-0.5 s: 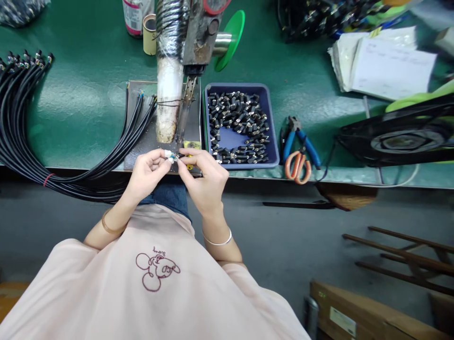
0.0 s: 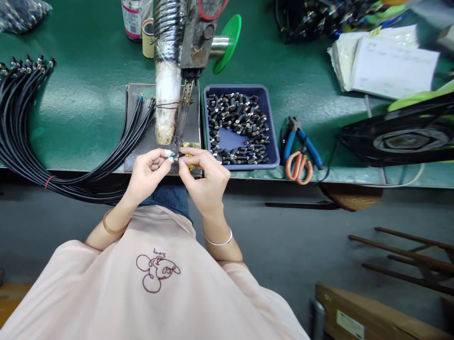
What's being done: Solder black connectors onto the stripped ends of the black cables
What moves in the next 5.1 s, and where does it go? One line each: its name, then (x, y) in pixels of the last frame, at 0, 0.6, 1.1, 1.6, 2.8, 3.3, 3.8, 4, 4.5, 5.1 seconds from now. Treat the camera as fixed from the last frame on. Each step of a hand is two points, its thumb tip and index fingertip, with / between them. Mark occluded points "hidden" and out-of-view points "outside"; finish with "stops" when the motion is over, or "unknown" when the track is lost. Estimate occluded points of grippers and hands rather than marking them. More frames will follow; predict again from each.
black cable with connector: (162, 161) (162, 162) (162, 161) (161, 165) (161, 170) (162, 166) (162, 161) (162, 161) (162, 160) (161, 167)
silver solder wire: (201, 120) (200, 120) (202, 120) (201, 120) (201, 133) (199, 123) (201, 120) (201, 120) (201, 120) (200, 123)
left hand: (176, 161)/(170, 165) (178, 161)/(170, 165) (179, 162)/(171, 164) (178, 167)/(171, 167) (180, 174)/(170, 173) (176, 165)/(168, 169) (175, 161)/(169, 166) (174, 160)/(169, 165) (173, 159)/(169, 165) (174, 166)/(171, 169)
right hand: (182, 162)/(180, 168) (181, 163)/(179, 169) (181, 165)/(179, 172) (184, 164)/(183, 170) (223, 172)/(228, 163) (180, 168)/(176, 172) (181, 164)/(180, 171) (181, 164)/(180, 171) (181, 164)/(179, 171) (184, 166)/(183, 170)

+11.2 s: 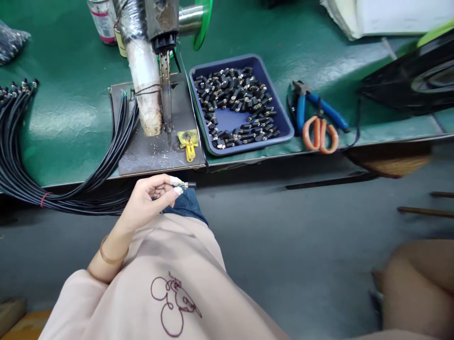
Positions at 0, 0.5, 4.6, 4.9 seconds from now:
black cable with connector: (167, 189) (159, 176) (158, 178) (163, 179)
silver solder wire: (190, 99) (190, 99) (190, 99) (191, 123)
left hand: (185, 192)/(180, 189) (176, 179)/(171, 177) (172, 181)/(170, 181) (175, 176)/(178, 178)

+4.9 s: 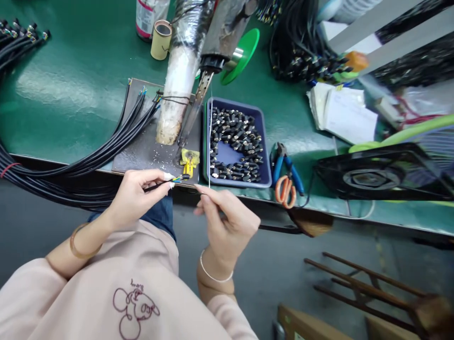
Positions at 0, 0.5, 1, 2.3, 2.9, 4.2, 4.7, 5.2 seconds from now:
black cable with connector: (157, 186) (159, 186) (158, 189) (159, 186) (155, 173) (155, 168) stops
silver solder wire: (211, 142) (205, 141) (206, 143) (202, 146) (208, 131) (206, 126) stops
left hand: (172, 187)/(173, 189) (173, 186)/(173, 189) (174, 189)/(172, 192) (177, 192)/(168, 200) (175, 173)/(167, 179) (170, 168)/(167, 173) (169, 168)/(168, 173) (172, 170)/(172, 172)
right hand: (197, 196)/(188, 187) (182, 194)/(175, 183) (185, 191)/(177, 181) (218, 195)/(215, 185) (183, 180)/(183, 183) (182, 173)/(183, 181) (179, 176)/(181, 183) (182, 172)/(183, 181)

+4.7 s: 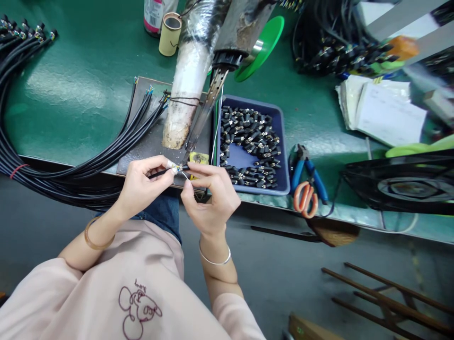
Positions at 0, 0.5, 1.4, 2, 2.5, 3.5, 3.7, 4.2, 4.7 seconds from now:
black cable with connector: (160, 173) (161, 173) (162, 173) (161, 174) (164, 171) (164, 180) (164, 184) (162, 181) (158, 178)
left hand: (175, 173)/(174, 177) (178, 174)/(178, 176) (177, 173)/(176, 178) (178, 175)/(176, 179) (179, 169)/(176, 175) (178, 179)/(176, 186) (180, 183)/(181, 189) (175, 181)/(172, 187) (174, 180)/(175, 177)
right hand: (186, 180)/(188, 189) (189, 177)/(190, 187) (186, 179)/(187, 188) (188, 177)/(188, 186) (190, 173)/(188, 181) (205, 183)/(205, 182) (212, 181)/(204, 180) (185, 181)/(184, 181) (213, 181)/(219, 180)

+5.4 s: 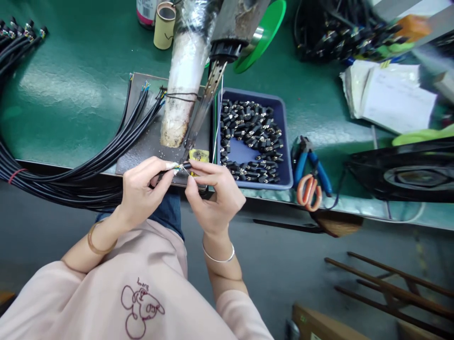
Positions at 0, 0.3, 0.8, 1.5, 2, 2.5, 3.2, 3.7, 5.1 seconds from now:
black cable with connector: (163, 172) (163, 171) (167, 170) (166, 170) (176, 177) (158, 190) (159, 186) (156, 185) (162, 167)
silver solder wire: (218, 125) (218, 124) (217, 124) (217, 123) (227, 127) (211, 134) (215, 139) (217, 142) (214, 124)
left hand: (173, 171)/(176, 174) (174, 170)/(174, 175) (174, 167)/(179, 174) (173, 167)/(177, 173) (174, 180)/(181, 183) (174, 187)/(175, 194) (169, 184)/(172, 188) (175, 185)/(173, 186) (182, 167)/(175, 168)
right hand: (189, 177)/(189, 185) (189, 177)/(190, 184) (189, 172)/(189, 180) (186, 173)/(185, 180) (217, 177)/(215, 174) (188, 187)/(183, 193) (177, 185)/(177, 188) (237, 194)/(243, 184) (188, 175)/(188, 186)

